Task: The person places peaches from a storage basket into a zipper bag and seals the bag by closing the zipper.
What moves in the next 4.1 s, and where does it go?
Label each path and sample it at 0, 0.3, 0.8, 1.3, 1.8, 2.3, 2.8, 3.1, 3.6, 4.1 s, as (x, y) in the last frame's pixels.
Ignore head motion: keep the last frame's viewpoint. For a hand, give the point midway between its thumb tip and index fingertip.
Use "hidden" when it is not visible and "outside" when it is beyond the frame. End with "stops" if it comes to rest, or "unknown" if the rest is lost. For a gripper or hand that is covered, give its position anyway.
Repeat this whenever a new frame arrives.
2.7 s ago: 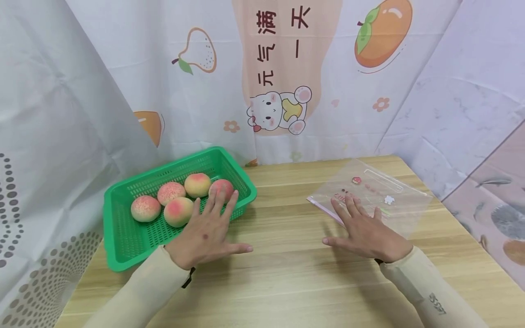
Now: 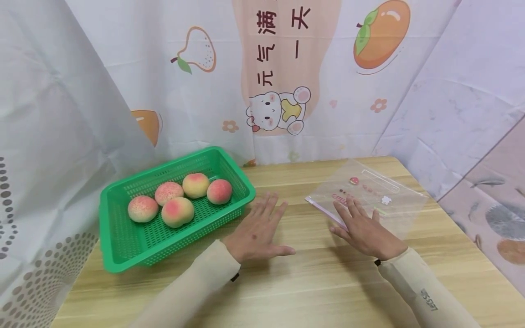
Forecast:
right hand: (334, 217) (333, 217) (335, 216) (337, 217) (338, 218) (340, 219) (341, 219) (341, 220) (342, 225) (346, 226)

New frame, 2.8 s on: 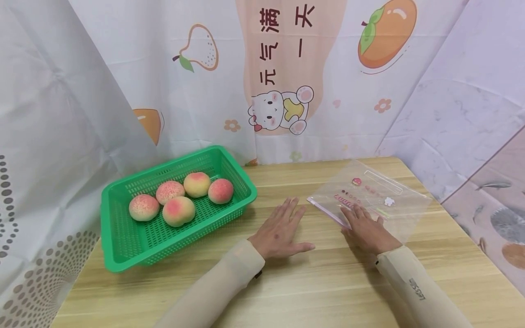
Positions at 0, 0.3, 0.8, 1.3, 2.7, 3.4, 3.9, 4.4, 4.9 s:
clear plastic zipper bag: (373, 200) (373, 200) (373, 200) (372, 201) (368, 203) (365, 203) (364, 204) stops
left hand: (309, 228) (309, 228) (312, 229) (314, 229) (313, 224) (316, 222) (323, 219) (332, 214) (335, 214)

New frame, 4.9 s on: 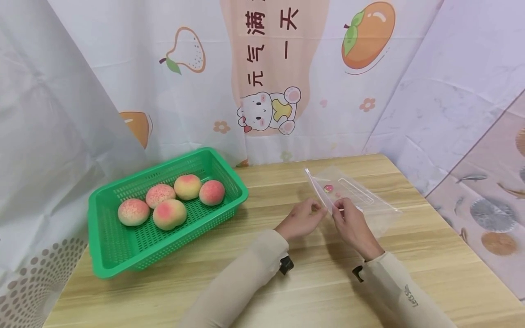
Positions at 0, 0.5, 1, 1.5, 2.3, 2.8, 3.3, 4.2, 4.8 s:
clear plastic zipper bag: (349, 200) (347, 201) (347, 202) (344, 204) (339, 207) (336, 203) stops
left hand: (324, 211) (325, 209) (322, 209) (317, 208) (304, 200) (309, 197) (300, 196) (285, 193) (281, 197)
right hand: (335, 209) (333, 209) (333, 209) (334, 205) (343, 197) (335, 192) (340, 189) (358, 182) (363, 183)

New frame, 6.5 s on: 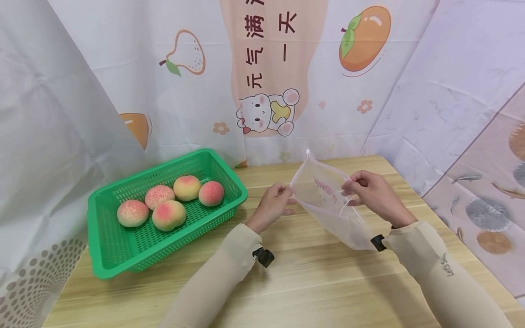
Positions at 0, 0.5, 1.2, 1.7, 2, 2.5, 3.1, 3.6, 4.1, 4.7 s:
clear plastic zipper bag: (332, 202) (333, 200) (333, 194) (335, 194) (335, 194) (336, 194) (337, 193) (338, 194) (342, 192) (343, 191)
left hand: (292, 191) (294, 193) (275, 183) (261, 182) (253, 179) (239, 179) (226, 179) (218, 184) (215, 186) (213, 187)
right hand: (347, 185) (342, 180) (343, 174) (345, 173) (346, 174) (346, 174) (347, 173) (349, 173) (354, 172) (353, 171)

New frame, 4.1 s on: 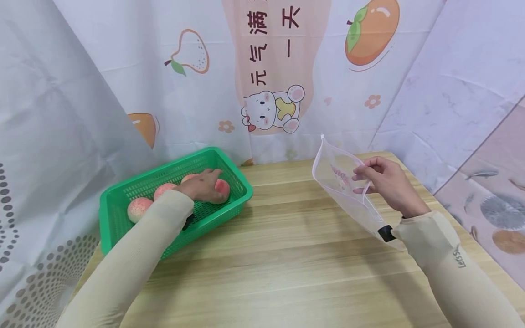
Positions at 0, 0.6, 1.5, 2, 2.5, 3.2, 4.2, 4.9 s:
pink peach: (218, 191) (218, 191) (219, 191) (220, 191) (219, 189) (214, 179) (218, 167) (234, 163)
left hand: (219, 184) (218, 185) (219, 186) (220, 187) (219, 188) (212, 178) (216, 167) (234, 165)

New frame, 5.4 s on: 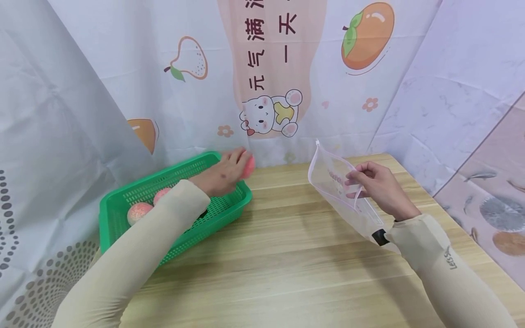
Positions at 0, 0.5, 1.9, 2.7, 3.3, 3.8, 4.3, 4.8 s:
pink peach: (244, 165) (255, 165) (290, 162) (311, 165) (320, 170) (320, 181) (358, 218) (357, 216)
left hand: (243, 165) (256, 169) (291, 166) (310, 170) (319, 175) (318, 175) (292, 168) (263, 173)

